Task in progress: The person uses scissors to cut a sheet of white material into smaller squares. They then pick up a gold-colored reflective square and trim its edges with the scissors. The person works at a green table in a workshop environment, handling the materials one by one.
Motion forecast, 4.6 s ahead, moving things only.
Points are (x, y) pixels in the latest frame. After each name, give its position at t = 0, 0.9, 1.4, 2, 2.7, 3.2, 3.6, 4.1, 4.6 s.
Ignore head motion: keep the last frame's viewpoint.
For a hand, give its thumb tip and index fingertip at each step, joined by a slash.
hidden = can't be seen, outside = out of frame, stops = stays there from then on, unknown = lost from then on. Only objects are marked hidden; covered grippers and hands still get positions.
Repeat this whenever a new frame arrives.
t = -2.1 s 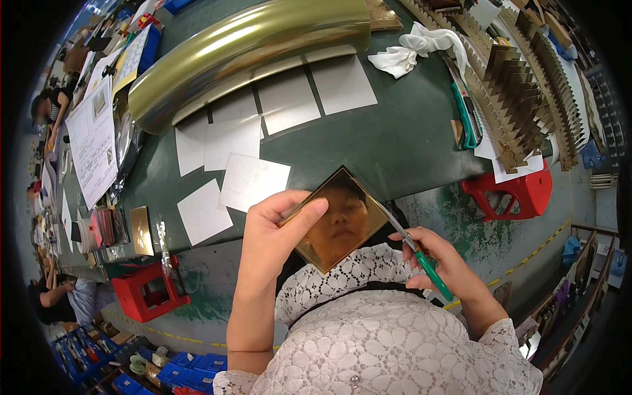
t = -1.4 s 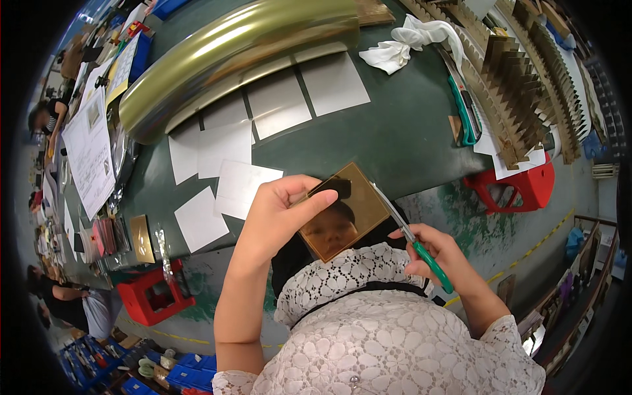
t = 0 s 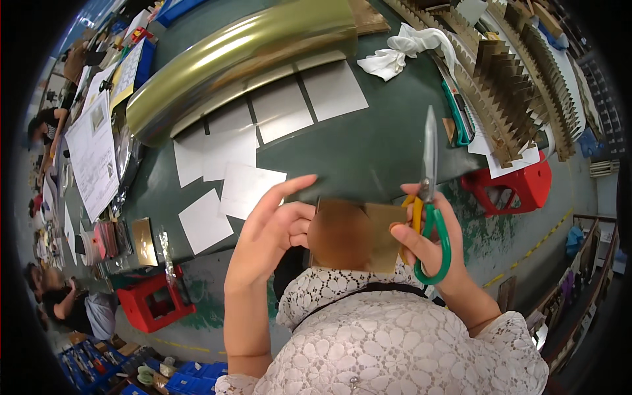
green and yellow handled scissors: (428, 200) (405, 250) (404, 250) (405, 250) (401, 228) (407, 241) (398, 254) stops
gold mirror square with white back: (357, 236) (317, 204) (320, 206) (324, 208) (359, 235) (295, 217) (307, 224) (314, 222) (317, 223)
left hand: (297, 208)/(314, 181) (294, 219)/(304, 206) (305, 221)/(314, 208) (311, 220)/(319, 209) (346, 237)/(351, 233) (253, 205)/(268, 202) (277, 210)/(285, 207) (289, 206)/(295, 205) (293, 205)/(299, 206)
right hand: (394, 233)/(403, 190) (394, 292)/(387, 243) (389, 292)/(386, 242) (391, 288)/(389, 246) (401, 240)/(386, 241) (414, 267)/(389, 243) (388, 299)/(382, 248) stops

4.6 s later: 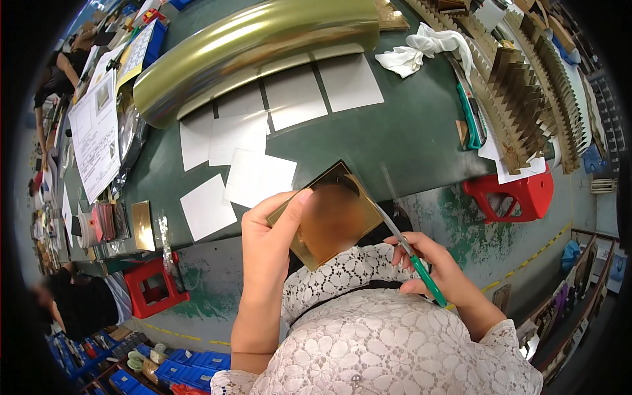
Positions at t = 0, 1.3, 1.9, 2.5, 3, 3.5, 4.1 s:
green and yellow handled scissors: (408, 251) (415, 235) (420, 223) (404, 238) (383, 238) (381, 240) (394, 247)
gold mirror square with white back: (326, 214) (357, 219) (335, 217) (142, 226) stops
gold mirror square with white back: (260, 180) (260, 180) (260, 180) (260, 180) (269, 177) (271, 190) (205, 173)
left hand: (306, 193)/(311, 195) (348, 197)/(350, 198) (318, 197)/(324, 202) (124, 233)/(124, 230) (293, 232)/(266, 179) (287, 232)/(282, 193) (199, 190)/(194, 171)
right hand: (394, 295)/(391, 241) (400, 265)/(400, 234) (431, 227)/(402, 232) (414, 250)/(388, 231) (387, 256)/(370, 237) (378, 264)/(366, 241) (393, 281)/(376, 245)

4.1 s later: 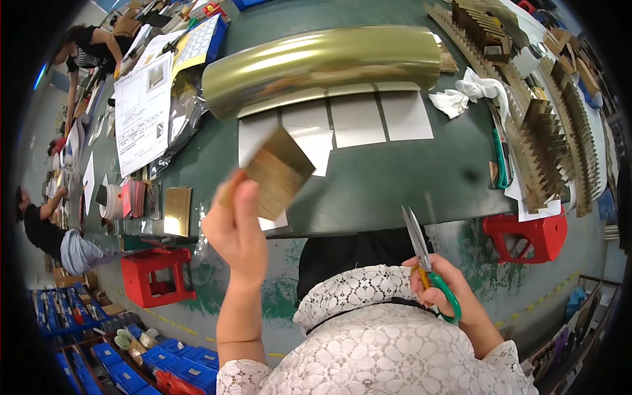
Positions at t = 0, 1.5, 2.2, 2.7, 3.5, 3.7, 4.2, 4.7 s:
green and yellow handled scissors: (427, 267) (441, 271) (439, 272) (443, 272) (441, 255) (449, 254) (469, 239) (444, 274)
gold mirror square with white back: (271, 175) (383, 216) (384, 219) (388, 220) (403, 255) (387, 257) (409, 267) (376, 228)
left hand: (266, 189)/(264, 170) (380, 221)/(377, 199) (382, 225)/(379, 208) (387, 222)/(383, 204) (402, 255)/(402, 238) (389, 260)/(387, 238) (386, 261)/(401, 233) (369, 232)/(370, 213)
right hand: (424, 294)/(408, 265) (424, 306)/(427, 266) (425, 299)/(425, 270) (427, 302)/(427, 269) (439, 266)/(426, 260) (456, 262)/(433, 262) (445, 260)/(449, 233) (426, 310)/(429, 266)

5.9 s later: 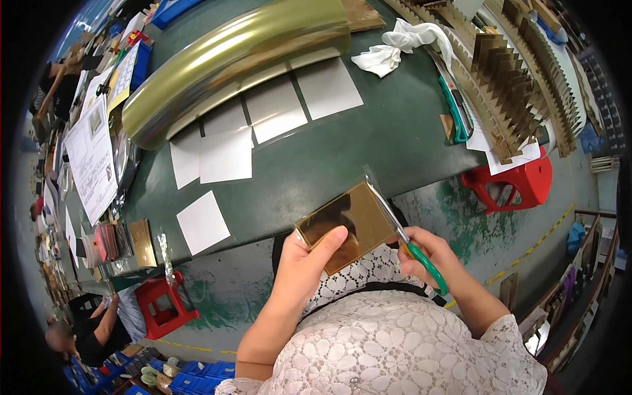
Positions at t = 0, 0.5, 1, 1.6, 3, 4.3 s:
green and yellow handled scissors: (406, 239) (413, 232) (406, 251) (405, 256) (403, 224) (400, 254)
gold mirror square with white back: (347, 227) (324, 240) (310, 215) (317, 216) (341, 239) (313, 221)
left hand: (339, 229)/(341, 215) (311, 255)/(304, 246) (295, 214)/(293, 191) (306, 217)/(299, 193) (346, 260)/(329, 212) (284, 211)/(298, 200)
right hand: (395, 269)/(391, 239) (431, 238)/(393, 240) (400, 294)/(387, 246) (394, 299)/(388, 247) (417, 222)/(388, 237) (389, 297)/(382, 244)

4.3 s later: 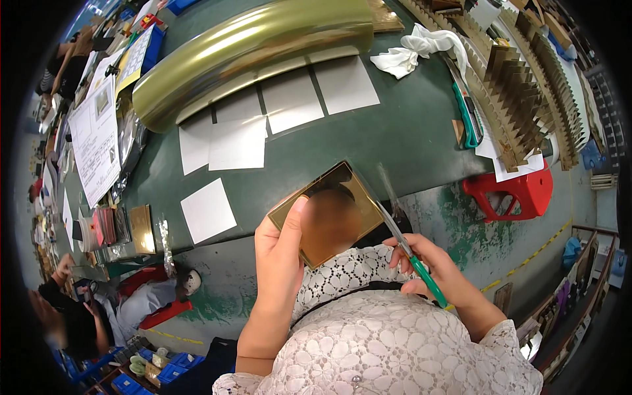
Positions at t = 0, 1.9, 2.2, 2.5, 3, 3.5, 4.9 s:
green and yellow handled scissors: (408, 253) (417, 216) (433, 206) (441, 207) (425, 200) (403, 224) (415, 242)
gold mirror square with white back: (326, 214) (352, 258) (364, 251) (361, 258) (319, 252) (333, 269) (326, 272)
left hand: (298, 202)/(312, 192) (344, 239)/(352, 231) (358, 242)/(364, 236) (349, 247)/(355, 237) (304, 235)/(316, 233) (330, 253)/(335, 246) (324, 257)/(327, 251)
right hand: (394, 295)/(390, 242) (398, 235)/(399, 198) (403, 218)/(411, 187) (411, 200)/(423, 172) (395, 215)/(400, 184) (380, 242)/(382, 212) (400, 279)/(402, 233)

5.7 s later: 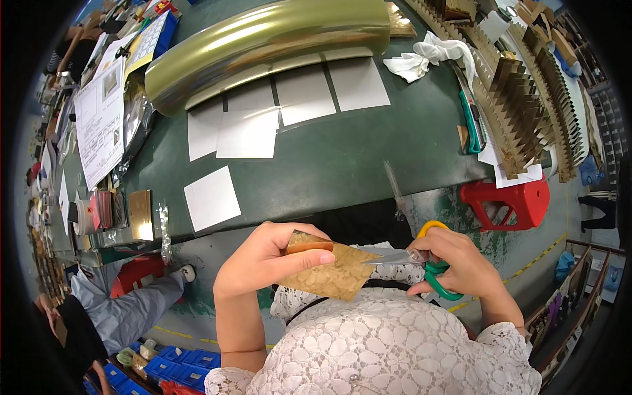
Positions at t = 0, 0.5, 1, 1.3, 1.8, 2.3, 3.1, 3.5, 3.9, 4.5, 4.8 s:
green and yellow handled scissors: (419, 258) (419, 259) (419, 259) (420, 258) (422, 259) (428, 231) (411, 240) (413, 246) (416, 247) (421, 236) (455, 199)
gold mirror square with white back: (328, 266) (328, 266) (328, 265) (329, 265) (333, 263) (266, 231) (138, 214) stops
left hand: (331, 257)/(329, 252) (330, 259)/(328, 253) (329, 258)/(327, 252) (331, 258)/(329, 251) (333, 254)/(333, 248) (243, 213)/(251, 208) (149, 211)/(116, 214) (160, 210)/(132, 216) (169, 201)/(157, 186) (347, 207)/(352, 195) (345, 207)/(346, 213)
right hand: (410, 296)/(415, 252) (411, 296)/(415, 254) (412, 296)/(417, 253) (413, 296)/(419, 252) (415, 294)/(421, 252) (438, 240)/(412, 232) (413, 250)/(393, 242) (412, 257)/(396, 239) (438, 272)/(395, 250) (409, 262)/(422, 225) (443, 213)/(459, 188)

